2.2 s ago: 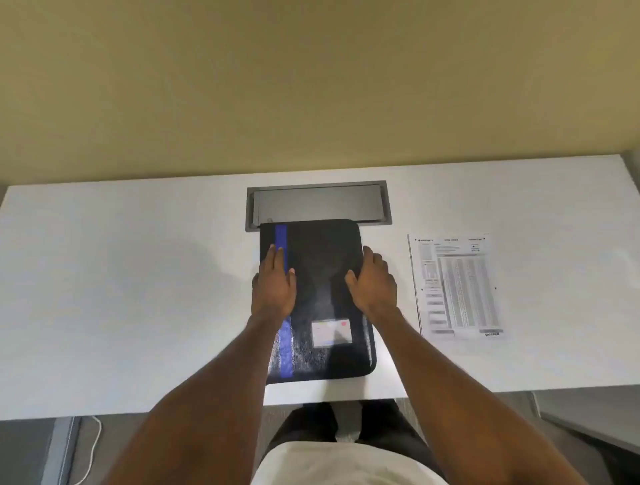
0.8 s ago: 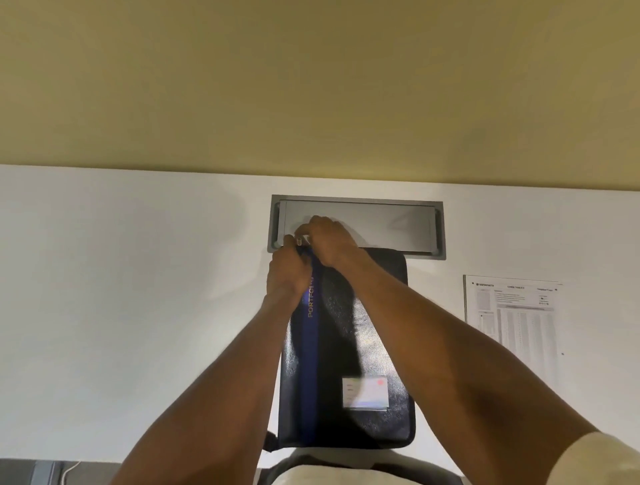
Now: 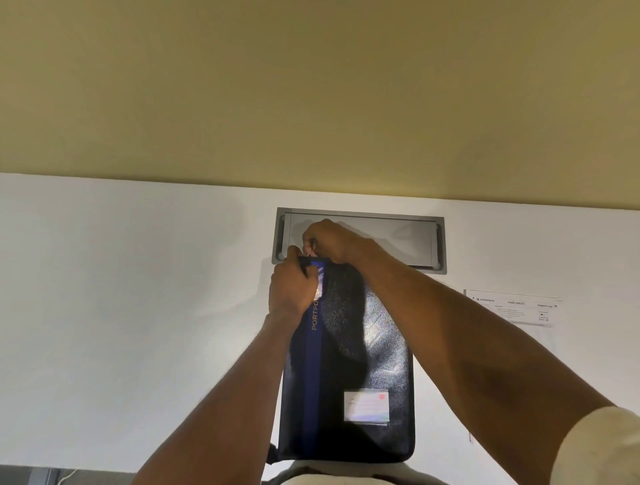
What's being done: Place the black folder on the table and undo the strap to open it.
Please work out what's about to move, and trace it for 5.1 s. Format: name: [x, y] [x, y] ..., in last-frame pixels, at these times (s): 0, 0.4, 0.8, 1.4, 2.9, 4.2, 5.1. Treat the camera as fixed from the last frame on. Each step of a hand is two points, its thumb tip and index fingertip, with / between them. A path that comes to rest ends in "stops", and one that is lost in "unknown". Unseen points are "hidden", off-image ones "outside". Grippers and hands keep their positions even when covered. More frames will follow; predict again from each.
black zip folder with blue stripe: [347, 358] [348, 356] [350, 358] [348, 358] [349, 358] [361, 363] [334, 385]
left hand: [308, 265]/[303, 257] [307, 265]/[302, 260] [314, 266]/[303, 261] [312, 267]/[300, 264] [361, 474]/[371, 396] [372, 483]/[378, 423] outside
right hand: [325, 250]/[317, 257] [364, 256]/[359, 259] [414, 265]/[412, 272] [421, 339]/[419, 344] [423, 447]/[417, 445] outside/[292, 478] [361, 418]/[374, 372]

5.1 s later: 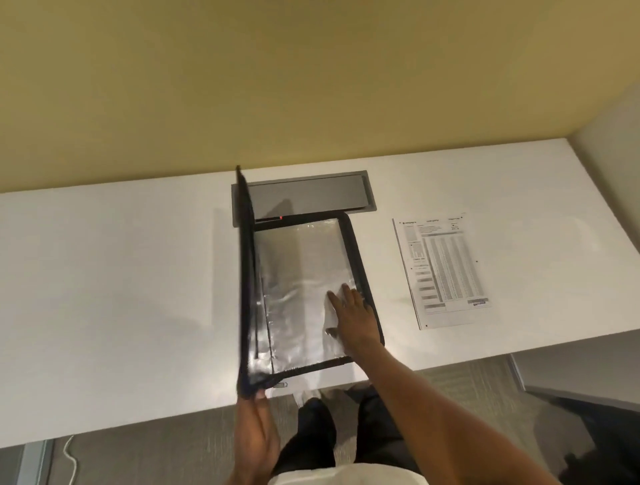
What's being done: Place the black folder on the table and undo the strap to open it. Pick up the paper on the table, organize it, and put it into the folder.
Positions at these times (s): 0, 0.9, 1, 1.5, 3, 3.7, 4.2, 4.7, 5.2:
black zip folder with blue stripe: [298, 298] [260, 304] stops
stack of printed paper sheets: [444, 269] [444, 269] [444, 269] [444, 269] [439, 275] [455, 242] [454, 245] [453, 252] [452, 254]
left hand: [261, 387]/[259, 356] [193, 392]/[198, 403] [188, 385]/[187, 392] [354, 280]/[335, 260] [424, 267]/[419, 256] [454, 230]/[447, 214] [456, 242]/[444, 228] [447, 255]/[438, 239] [446, 257]/[437, 240]
right hand: [328, 328]/[332, 289] [326, 326]/[330, 288] [326, 325]/[332, 287] [398, 284]/[412, 252] [475, 267]/[485, 265] [498, 228]/[484, 223] [496, 246]/[490, 240] [493, 252]/[492, 241] [488, 257]/[486, 246]

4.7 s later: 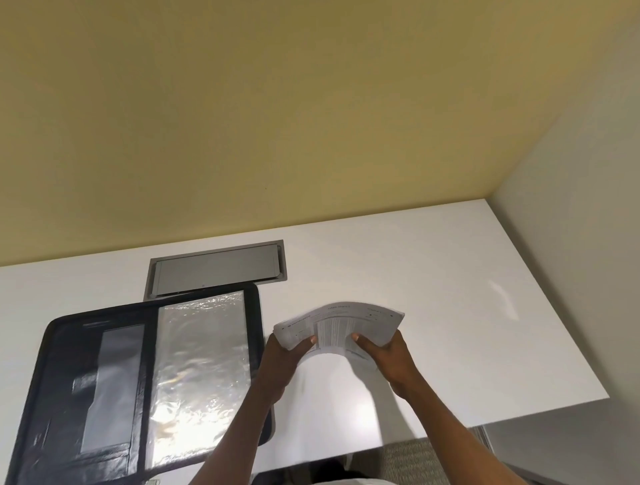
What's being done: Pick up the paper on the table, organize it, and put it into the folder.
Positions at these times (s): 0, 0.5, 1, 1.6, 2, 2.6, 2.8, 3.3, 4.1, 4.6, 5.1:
stack of printed paper sheets: [337, 330] [340, 330] [307, 319] [246, 338] [237, 313] [226, 299] [222, 294] [219, 285] [184, 238] [157, 256] [162, 259]
left hand: [313, 338]/[310, 320] [317, 339]/[311, 321] [289, 340]/[284, 320] [191, 350]/[198, 341] [153, 315]/[152, 295] [159, 320]/[161, 306] [167, 329]/[171, 318] [167, 319]/[167, 319] [177, 315]/[182, 312] [181, 316]/[185, 312] [195, 310]/[202, 308]
right hand: [356, 335]/[356, 323] [355, 339]/[357, 326] [333, 325]/[328, 316] [262, 330]/[260, 325] [249, 311]/[248, 311] [237, 297]/[236, 300] [232, 291]/[232, 294] [230, 285]/[230, 287] [200, 236]/[206, 242] [176, 244]/[181, 249] [176, 252]/[179, 249]

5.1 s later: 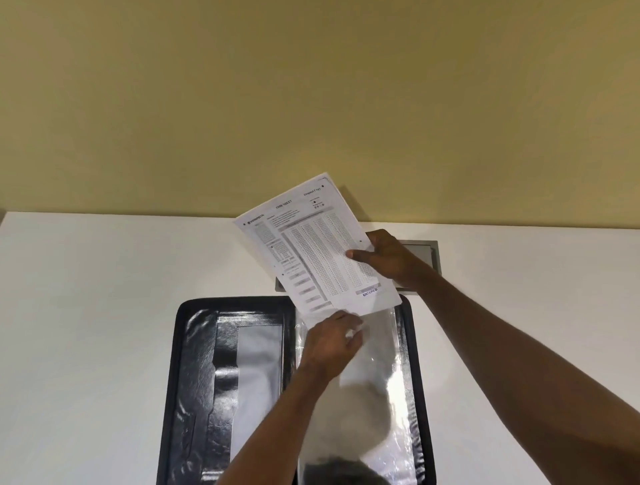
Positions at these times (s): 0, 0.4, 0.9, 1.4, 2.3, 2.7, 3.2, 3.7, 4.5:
stack of printed paper sheets: [317, 252] [322, 253] [323, 259] [321, 265] [325, 267] [334, 285] [338, 297] [342, 310] [345, 332]
left hand: [362, 329]/[361, 322] [393, 322]/[392, 322] [376, 313]/[378, 311] [390, 320]/[392, 315] [392, 323]/[392, 325] [395, 315]/[401, 303] [390, 306]/[392, 302] [388, 315]/[391, 310] [381, 322]/[387, 307]
right hand: [348, 254]/[344, 247] [348, 253]/[346, 245] [346, 256]/[344, 247] [345, 259]/[344, 251] [350, 265]/[347, 255] [357, 279]/[357, 270] [370, 272]/[368, 274] [378, 271]/[382, 275] [388, 292]/[389, 290]

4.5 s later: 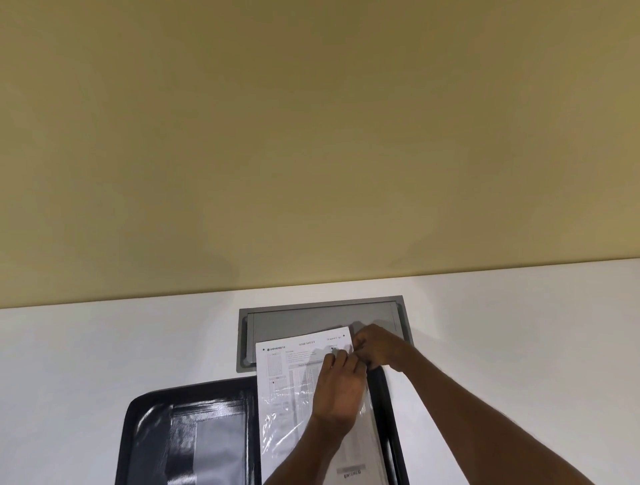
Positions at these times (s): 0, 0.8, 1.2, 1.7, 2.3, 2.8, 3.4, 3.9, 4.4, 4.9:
stack of printed paper sheets: [315, 412] [317, 429] [322, 436] [323, 452] [325, 468] outside outside outside outside outside
left hand: [353, 394]/[357, 376] [360, 404]/[361, 379] [348, 379]/[353, 357] [278, 387]/[284, 373] [284, 407]/[286, 386] [284, 395]/[289, 389] [286, 394]/[286, 391] [286, 398]/[282, 395] [282, 386]/[284, 391] [201, 402]/[189, 380]
right hand: [357, 358]/[357, 356] [355, 351]/[349, 352] [361, 376]/[351, 367] [353, 391]/[350, 372] [358, 383]/[353, 383] [358, 387]/[360, 390] [363, 399]/[359, 393] [362, 395]/[364, 398] [358, 387]/[360, 389] [360, 436]/[362, 403]

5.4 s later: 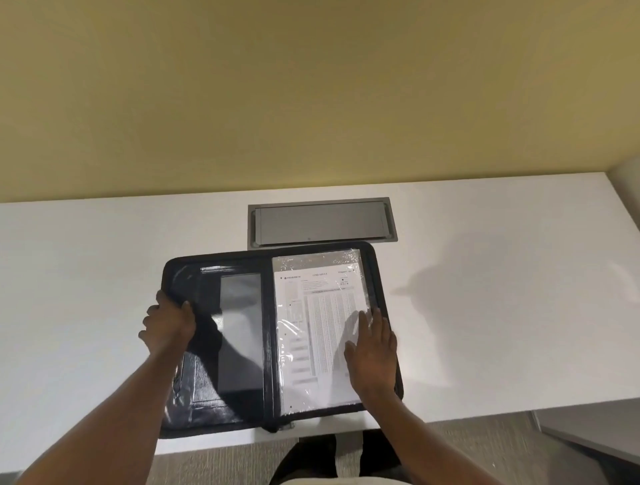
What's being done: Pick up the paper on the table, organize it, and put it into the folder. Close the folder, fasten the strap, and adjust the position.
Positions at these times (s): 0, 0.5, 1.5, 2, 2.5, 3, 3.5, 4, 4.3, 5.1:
black zip folder with blue stripe: [273, 337] [274, 333] [313, 324] [348, 320] [345, 312] [339, 313] [345, 314] stops
left hand: [185, 307]/[164, 307] [167, 306]/[157, 298] [254, 243]/[252, 251] [350, 255]/[347, 249] [375, 319]/[363, 279] [374, 318]/[362, 283] [319, 366]/[309, 336] [301, 423]/[295, 416] [296, 413]/[298, 425] [288, 416]/[283, 431]
right hand: [350, 345]/[366, 316] [364, 340]/[390, 327] [314, 330]/[324, 306] [366, 317]/[367, 282] [397, 325]/[403, 298] [385, 338]/[390, 310] [357, 360]/[356, 343] [316, 428]/[323, 425] [301, 425]/[308, 421] [312, 414]/[314, 416]

